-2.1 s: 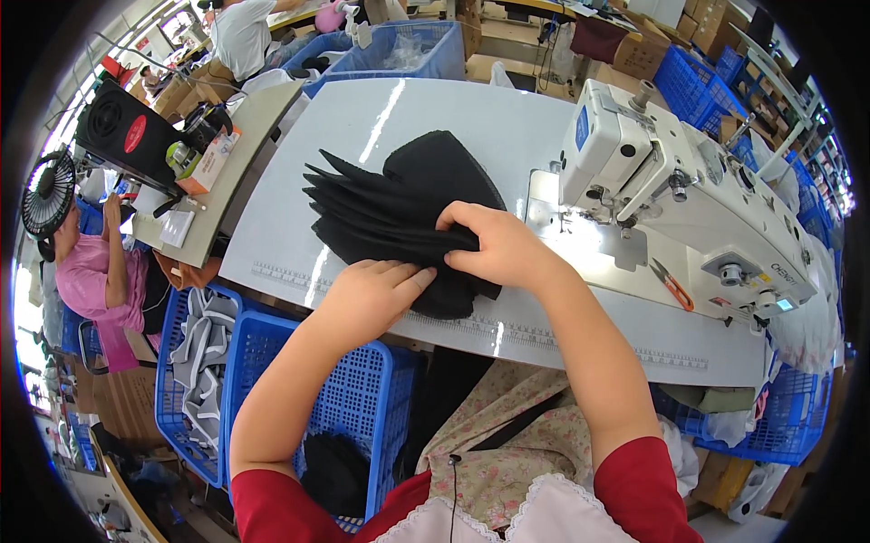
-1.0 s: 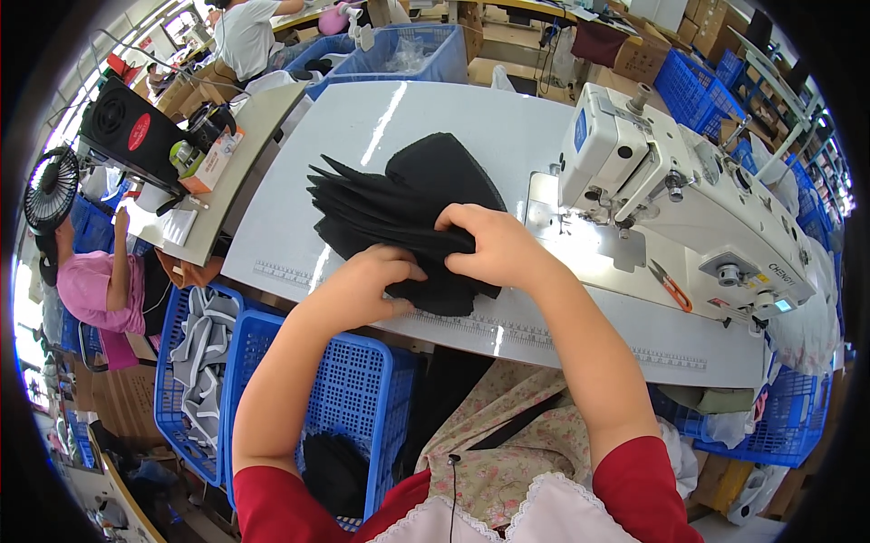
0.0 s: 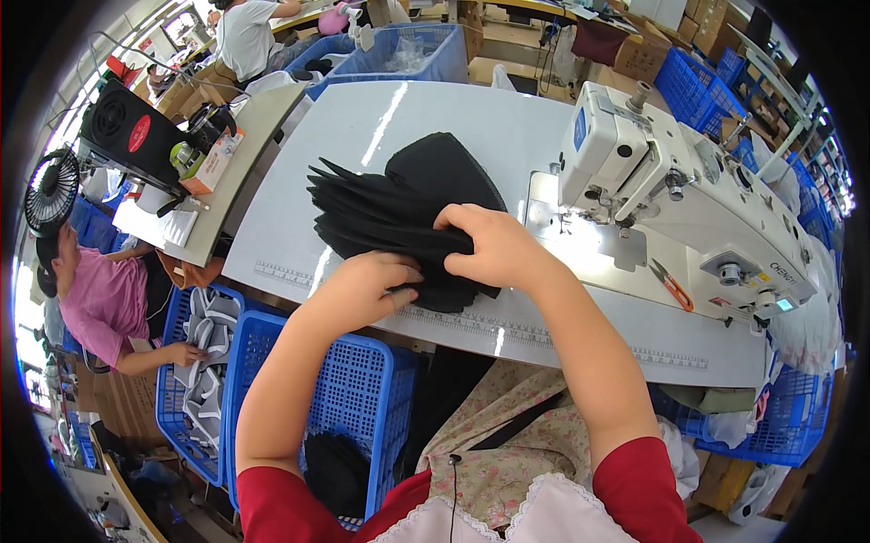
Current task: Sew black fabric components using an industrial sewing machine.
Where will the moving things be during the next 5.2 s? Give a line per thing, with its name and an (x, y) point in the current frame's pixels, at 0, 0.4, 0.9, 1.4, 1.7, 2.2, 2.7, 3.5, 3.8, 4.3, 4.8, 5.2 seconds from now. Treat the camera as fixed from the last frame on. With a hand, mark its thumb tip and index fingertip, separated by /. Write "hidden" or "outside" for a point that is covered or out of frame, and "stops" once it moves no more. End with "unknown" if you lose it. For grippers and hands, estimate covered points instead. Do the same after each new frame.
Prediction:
left hand: (414, 298)/(416, 278) (422, 275)/(414, 265) (420, 293)/(417, 274) (426, 300)/(423, 274) (412, 281)/(410, 264) (433, 294)/(431, 272) (419, 268)/(410, 260) (423, 300)/(427, 272) (419, 276)/(415, 266) (433, 300)/(434, 277) (426, 267)/(418, 260) (436, 299)/(437, 270)
right hand: (455, 260)/(446, 230) (448, 277)/(443, 234) (454, 261)/(445, 225) (457, 259)/(444, 220) (448, 272)/(439, 223) (452, 254)/(441, 212) (445, 270)/(438, 225) (450, 257)/(436, 213) (444, 269)/(432, 217) (453, 255)/(436, 212) (448, 265)/(433, 212) (452, 249)/(436, 204)

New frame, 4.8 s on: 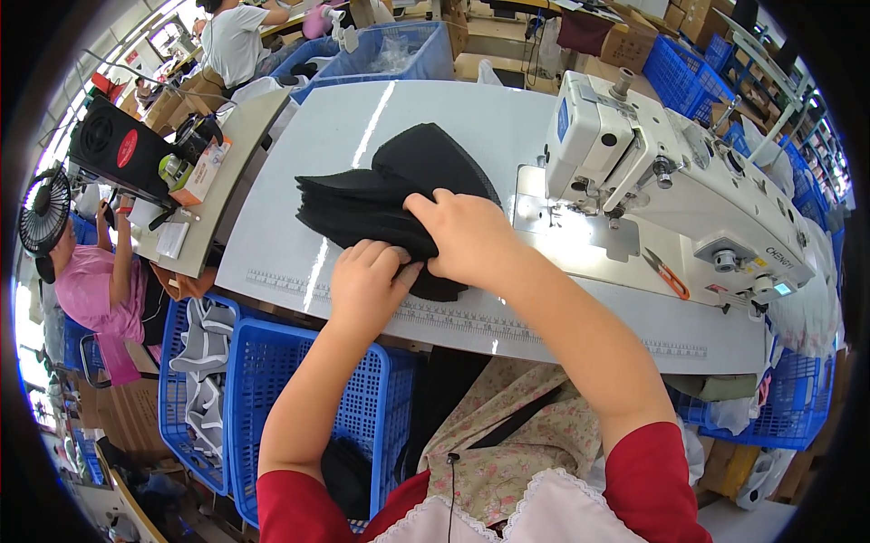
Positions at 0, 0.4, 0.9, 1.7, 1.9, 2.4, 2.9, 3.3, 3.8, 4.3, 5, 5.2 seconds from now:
stack of black fabric panels: (396, 204) (395, 203) (394, 203) (395, 203) (396, 202) (394, 202) (396, 204) (393, 204) (405, 199) (416, 188) stops
left hand: (414, 268)/(406, 260) (427, 299)/(426, 270) (448, 295)/(421, 281) (398, 269)/(395, 265) (399, 261)/(390, 256) (424, 289)/(423, 268) (419, 274)/(414, 269) (428, 294)/(431, 274) (397, 295)/(383, 279) (322, 206)/(316, 196) (564, 335)/(569, 306) (602, 430)/(622, 425)
right hand: (436, 264)/(418, 212) (439, 248)/(421, 204) (437, 248)/(420, 202) (438, 257)/(420, 208) (430, 260)/(420, 215) (437, 245)/(420, 198) (437, 262)/(422, 218) (441, 243)/(419, 197) (434, 260)/(407, 206) (358, 250)/(362, 210) (620, 465)/(632, 462) (561, 470)/(567, 460)

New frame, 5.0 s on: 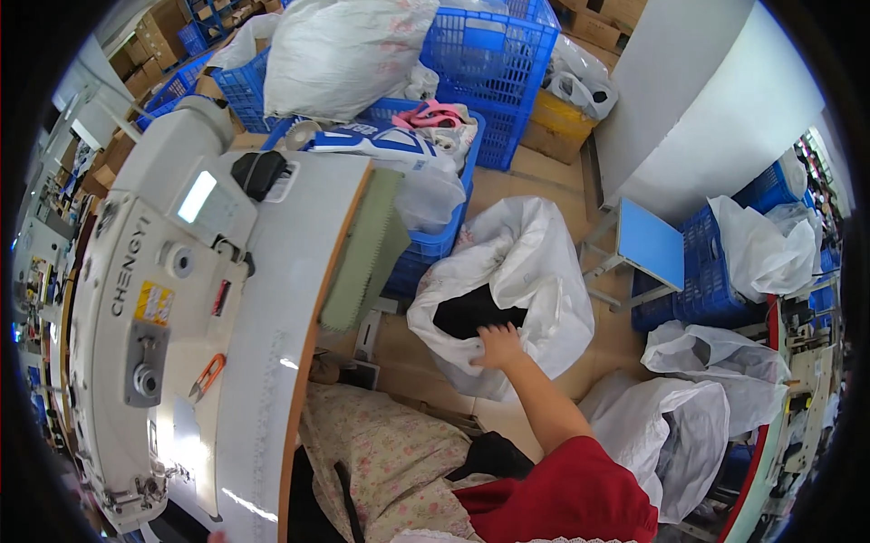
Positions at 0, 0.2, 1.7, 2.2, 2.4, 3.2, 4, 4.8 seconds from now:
smaller stack of black fabric panels: hidden hidden (478, 327) (473, 332) (476, 331) (552, 301) (314, 436) (244, 468)
white woven sack: (506, 296) (503, 297) (502, 284) (486, 286) (487, 289) (475, 304) stops
left hand: (241, 542)/(220, 536) (365, 470)/(361, 449) (406, 389)/(401, 338) (404, 392)/(399, 343) (408, 392)/(401, 343) (437, 378)/(406, 343) (357, 491)/(341, 451) (269, 500)/(276, 467)
right hand: (480, 344)/(481, 327) (477, 406)/(469, 393) (480, 323)/(481, 298) (466, 335)/(466, 320) (479, 340)/(476, 325) (575, 289)/(568, 272) (355, 401)/(338, 330) (301, 500)/(280, 482)

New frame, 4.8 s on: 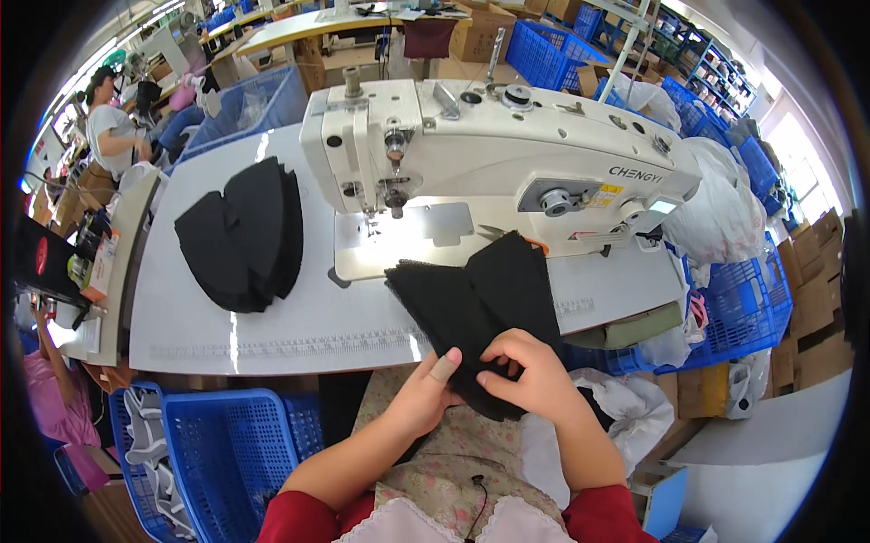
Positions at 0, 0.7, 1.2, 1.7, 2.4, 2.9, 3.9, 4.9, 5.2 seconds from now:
smaller stack of black fabric panels: (478, 315) (482, 309) (488, 309) (489, 305) (493, 306) (493, 304) (451, 320) (460, 324) (476, 340)
black mesh fabric piece: hidden hidden hidden hidden hidden hidden hidden (626, 454) (654, 437)
left hand: (456, 351)/(472, 340) (478, 373)/(477, 341) (485, 376)/(484, 340) (485, 380)/(484, 339) (489, 378)/(490, 337) (482, 384)/(490, 337) (426, 340)/(428, 335) (428, 344)/(432, 334) (445, 366)/(440, 334)
right hand: (483, 383)/(490, 357) (490, 383)/(503, 356) (511, 369)/(512, 351) (515, 378)/(515, 354) (520, 377)/(517, 354) (522, 375)/(516, 355) (523, 432)/(523, 438) (641, 472)/(640, 455) (685, 462)/(683, 444)

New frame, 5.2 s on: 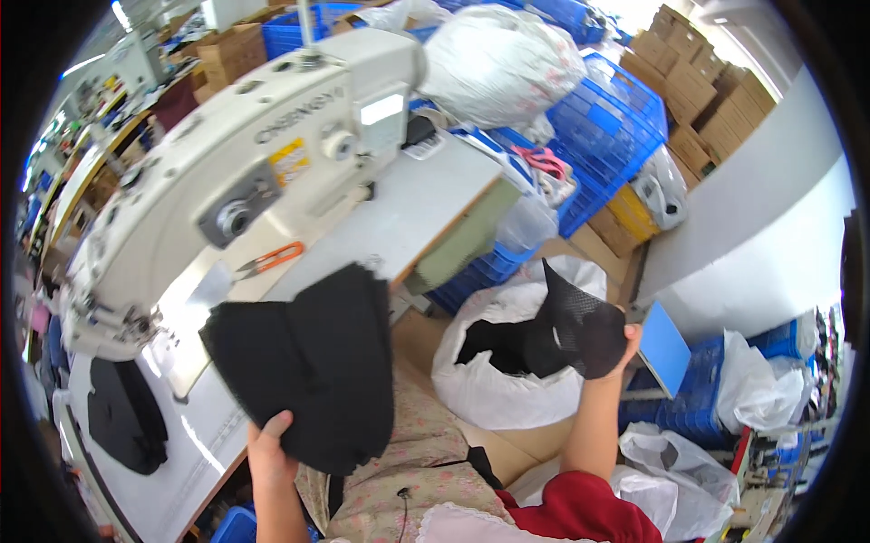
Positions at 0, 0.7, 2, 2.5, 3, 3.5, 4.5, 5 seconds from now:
stack of black fabric panels: (125, 414) (125, 414) (125, 414) (125, 414) (125, 414) (124, 412) (123, 407) (101, 355)
smaller stack of black fabric panels: (310, 367) (295, 373) (321, 383) (333, 377) (293, 410) (95, 426) (116, 399) hidden
black mesh fabric piece: (574, 329) (310, 366) (327, 372) (338, 371) (291, 408) (94, 424) hidden hidden
left hand: (287, 415)/(276, 385) (288, 406)/(287, 380) (301, 418)/(293, 384) (307, 418)/(296, 382) (279, 467)/(260, 422) (109, 465)/(96, 448) (118, 427)/(113, 438) (94, 375)/(90, 383)
right hand: (631, 331)/(614, 316) (248, 290)/(237, 271) (402, 333)/(406, 301) (398, 334)/(408, 292) (345, 414)/(346, 366) (93, 392)/(89, 339) (132, 388)/(125, 341) (110, 350)/(120, 314)

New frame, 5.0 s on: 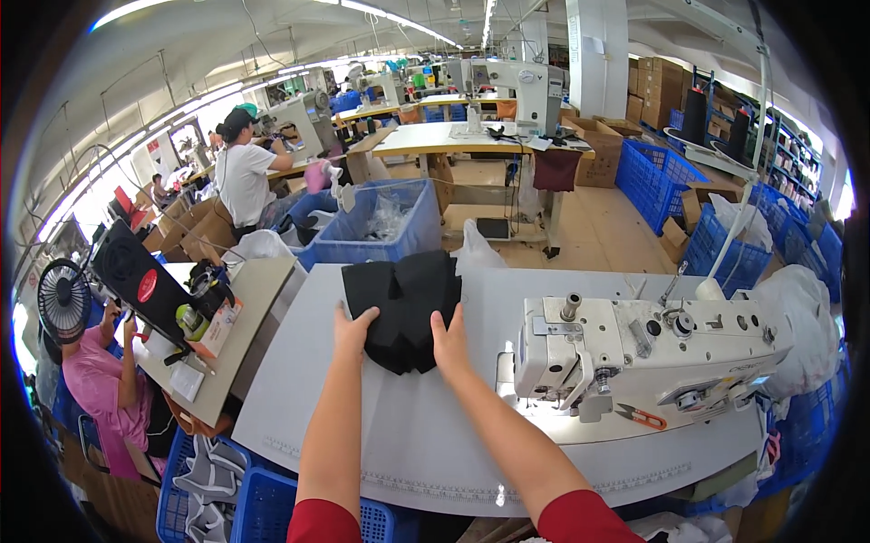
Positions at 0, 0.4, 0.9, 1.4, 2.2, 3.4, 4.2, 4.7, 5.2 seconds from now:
stack of black fabric panels: (402, 311) (403, 308) (424, 305) (439, 301) (496, 275) (453, 292) (446, 294) stops
single black mesh panel: hidden hidden hidden hidden hidden (502, 229) (503, 416) (507, 423) (511, 418)
left hand: (375, 312)/(351, 302) (385, 310)/(349, 297) (399, 310)/(365, 293) (420, 307)/(400, 300) (487, 292)/(458, 282) (494, 287)/(489, 280) (505, 398)/(506, 369) (510, 411)/(510, 385) (514, 392)/(519, 373)
right hand: (425, 323)/(453, 306) (492, 490)/(492, 448) (550, 483)/(551, 449) (565, 471)/(564, 441) (565, 395)/(565, 388) (556, 346)/(551, 336) (545, 400)/(546, 392) (543, 406)/(547, 402) (555, 406)/(552, 399)

